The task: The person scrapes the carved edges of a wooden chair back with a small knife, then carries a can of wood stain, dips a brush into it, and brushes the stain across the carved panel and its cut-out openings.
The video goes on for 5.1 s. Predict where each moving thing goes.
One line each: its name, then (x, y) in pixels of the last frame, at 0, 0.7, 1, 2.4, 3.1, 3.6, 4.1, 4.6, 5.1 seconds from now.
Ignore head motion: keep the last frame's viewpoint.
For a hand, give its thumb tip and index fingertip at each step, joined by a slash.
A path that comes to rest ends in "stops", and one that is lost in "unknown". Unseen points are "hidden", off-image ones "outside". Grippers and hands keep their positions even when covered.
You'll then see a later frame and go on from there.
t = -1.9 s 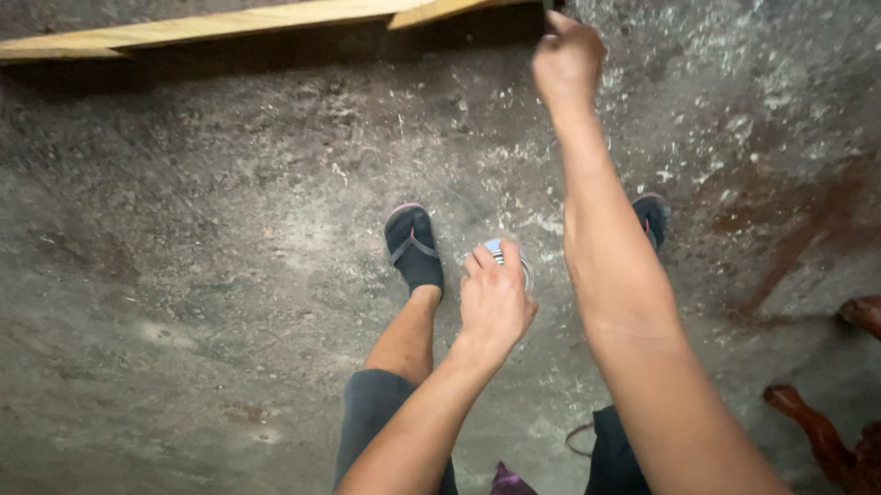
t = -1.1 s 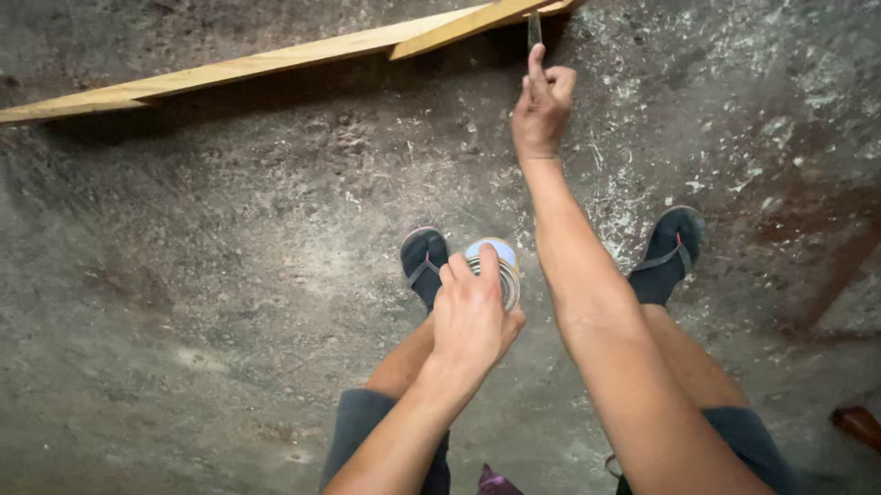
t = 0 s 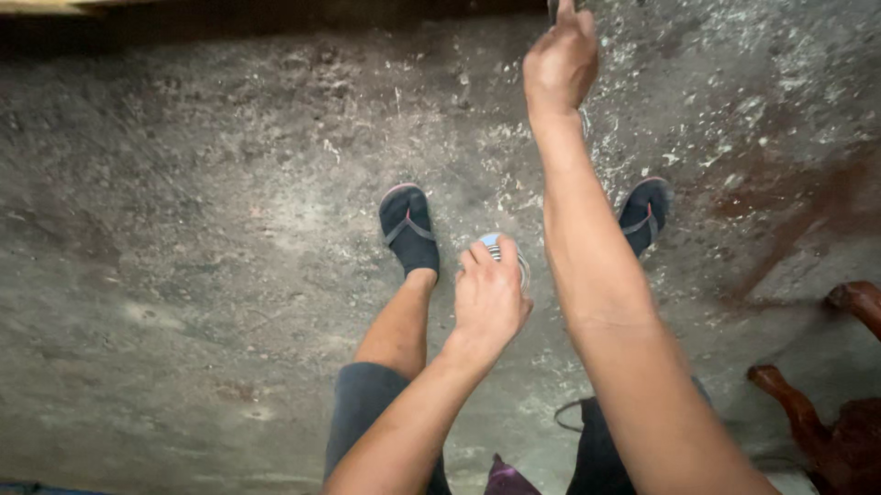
small round tin can with yellow label: (505, 264) (496, 252) (498, 257) hidden outside outside outside outside outside
small knife with dark handle: hidden hidden (519, 54) outside outside outside outside outside outside
round metal can lid: (496, 249) (489, 239) (503, 244) hidden outside outside outside outside outside
left hand: (520, 295)/(501, 233) (520, 283)/(502, 215) (526, 283)/(522, 215) unknown

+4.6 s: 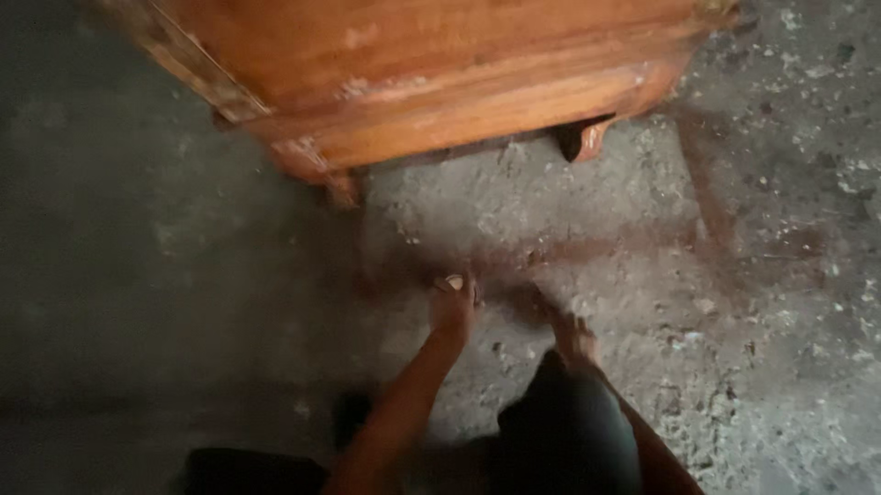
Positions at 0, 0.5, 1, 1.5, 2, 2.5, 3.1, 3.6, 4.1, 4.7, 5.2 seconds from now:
small round tin can with yellow label: (461, 290) (473, 295) (475, 297) (480, 303) (480, 303) (478, 303) (473, 305) (498, 278) (508, 218) (428, 62) (293, 64)
small knife with dark handle: (548, 307) (607, 323) (666, 339) (534, 278) (536, 278) (526, 293) (559, 304) (607, 308) (612, 226) (624, 126) outside
round metal can lid: (458, 285) (465, 290) (471, 294) (477, 298) (477, 297) (477, 296) (421, 329) hidden hidden hidden hidden
left hand: (491, 295)/(471, 248) (491, 301)/(488, 265) (486, 310)/(485, 257) (480, 316)/(485, 274) (482, 316)/(486, 276) (484, 319)/(486, 278) (456, 332)/(437, 296) (524, 292)/(502, 254) (514, 270)/(485, 177) (472, 120)/(382, 13) (357, 108)/(233, 43)
right hand: (555, 331)/(543, 289) (591, 359)/(592, 330) (662, 344)/(662, 353) (517, 259)/(524, 261) (517, 257)/(526, 258) (513, 266)/(510, 273) (551, 294)/(550, 293) (611, 313)/(603, 306) (623, 248)/(604, 210) (639, 132)/(643, 116) outside

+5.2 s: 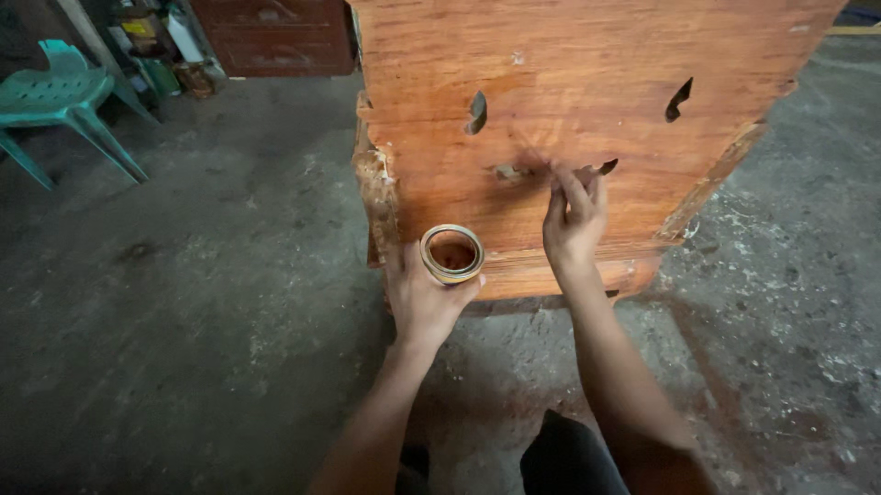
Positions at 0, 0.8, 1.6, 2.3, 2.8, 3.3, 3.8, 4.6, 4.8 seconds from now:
small round tin can with yellow label: (452, 254) (448, 262) (448, 264) (440, 266) (449, 260) (454, 254) (472, 265) (497, 254) (492, 253)
small knife with dark handle: (553, 169) (531, 150) (479, 182) (507, 189) (439, 85) (414, 63) (512, 235) (663, 94) (637, 50)
left hand: (479, 277)/(434, 244) (475, 284)/(428, 252) (475, 290)/(425, 261) (467, 287)/(420, 259) (473, 280)/(423, 252) (481, 279)/(430, 246) (486, 296)/(443, 245) (523, 281)/(484, 242) (519, 280)/(478, 240)
right hand: (562, 184)/(558, 162) (542, 174)/(528, 139) (508, 195)/(486, 170) (498, 209)/(493, 188) (471, 113)/(439, 86) (458, 101)/(414, 68) (544, 240)/(515, 224) (667, 127)/(671, 104) (640, 76)/(649, 36)

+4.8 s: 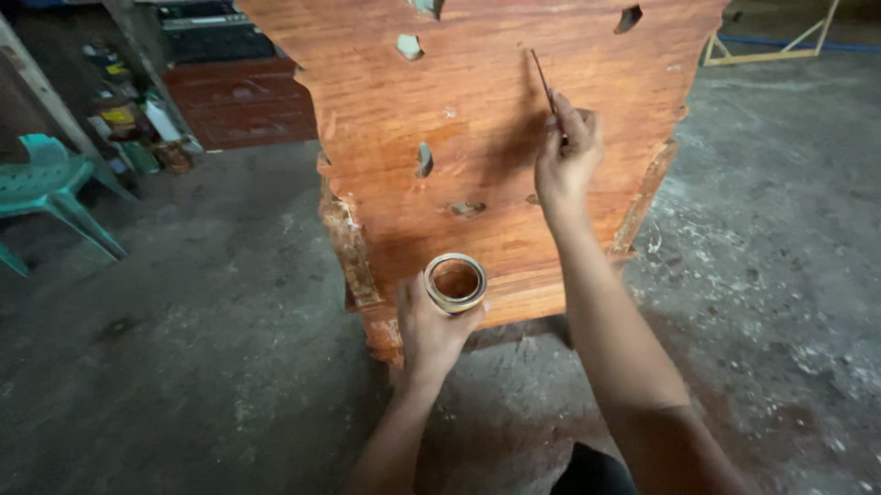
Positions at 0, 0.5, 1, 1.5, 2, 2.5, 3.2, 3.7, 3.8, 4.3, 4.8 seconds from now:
small round tin can with yellow label: (454, 282) (445, 284) (456, 286) (453, 288) (449, 286) (445, 282) (462, 279) (447, 274) (444, 274) (427, 270) (431, 273)
small knife with dark handle: (549, 96) (498, 92) (515, 91) (538, 95) (476, 93) (498, 27) outside outside outside outside outside
left hand: (481, 303)/(439, 271) (473, 304)/(429, 273) (482, 308)/(442, 276) (478, 310)/(436, 276) (477, 306)/(432, 277) (473, 303)/(426, 275) (487, 302)/(439, 268) (475, 293)/(427, 262) (471, 291)/(424, 262) (452, 285)/(408, 261) (455, 292)/(412, 266)
right hand: (557, 116)/(555, 85) (522, 111)/(521, 73) (524, 119)/(515, 86) (530, 120)/(529, 86) (513, 106)/(507, 72) (518, 59)/(509, 8) outside outside outside outside outside

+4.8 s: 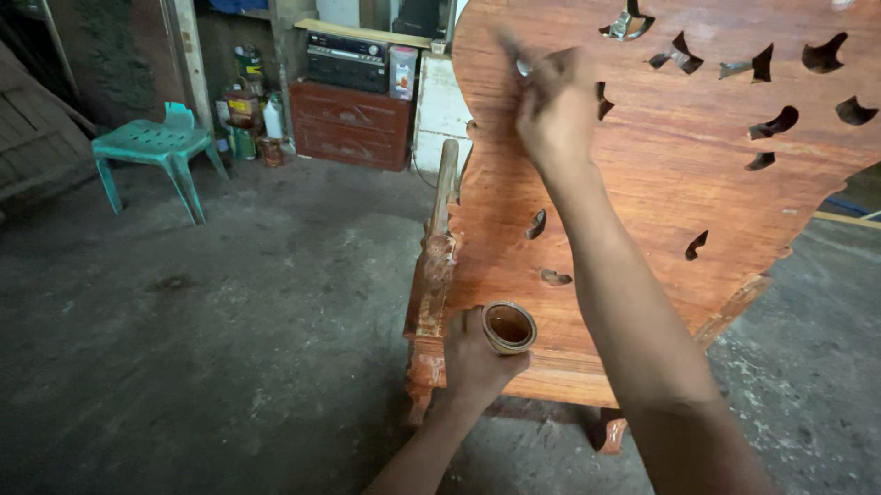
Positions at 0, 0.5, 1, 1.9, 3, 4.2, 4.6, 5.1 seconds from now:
small round tin can with yellow label: (508, 329) (511, 342) (539, 382) (540, 380) (532, 390) (549, 398) (575, 429) (575, 426)
small knife with dark handle: (520, 59) (510, 169) (761, 284) (714, 344) (679, 375) (630, 391) (642, 438) (620, 443)
left hand: (525, 354)/(493, 317) (533, 371)/(501, 325) (557, 417)/(535, 365) (557, 414)/(536, 365) (549, 423)/(529, 375) (568, 438)/(543, 382) (574, 463)/(568, 397) (578, 458)/(566, 396)
right hand: (552, 81)/(536, 40) (546, 202)/(534, 168) (738, 301)/(761, 280) (700, 347)/(707, 332) (666, 369)/(683, 360) (637, 394)/(638, 383) (669, 465)/(644, 428) (641, 458)/(634, 444)

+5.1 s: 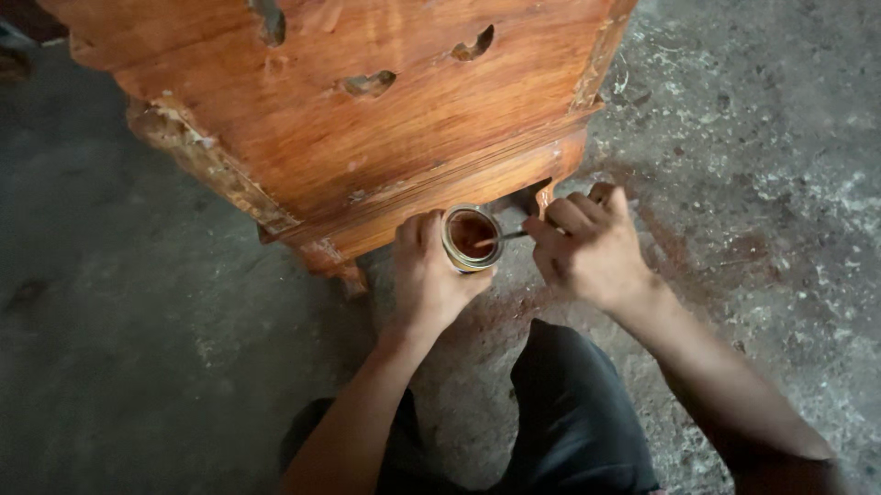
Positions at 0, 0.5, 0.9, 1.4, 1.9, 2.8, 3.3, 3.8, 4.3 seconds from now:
small round tin can with yellow label: (471, 238) (413, 227) (405, 233) (421, 234) (418, 234) (428, 233) stops
small knife with dark handle: (520, 234) (566, 152) (552, 107) (549, 98) (549, 113) (554, 90) (556, 101) (548, 110) (552, 111)
left hand: (488, 266)/(448, 211) (449, 252)/(398, 207) (442, 259)/(397, 212) (455, 260)/(410, 212) (451, 261)/(408, 216) (459, 263)/(416, 218) stops
right hand: (546, 238)/(535, 227) (560, 164)/(560, 153) (544, 106)/(568, 82) (536, 103)/(562, 76) (539, 107)/(566, 85) (541, 98)/(566, 72) (552, 95)/(576, 70) (539, 106)/(561, 83) (541, 95)/(561, 64)

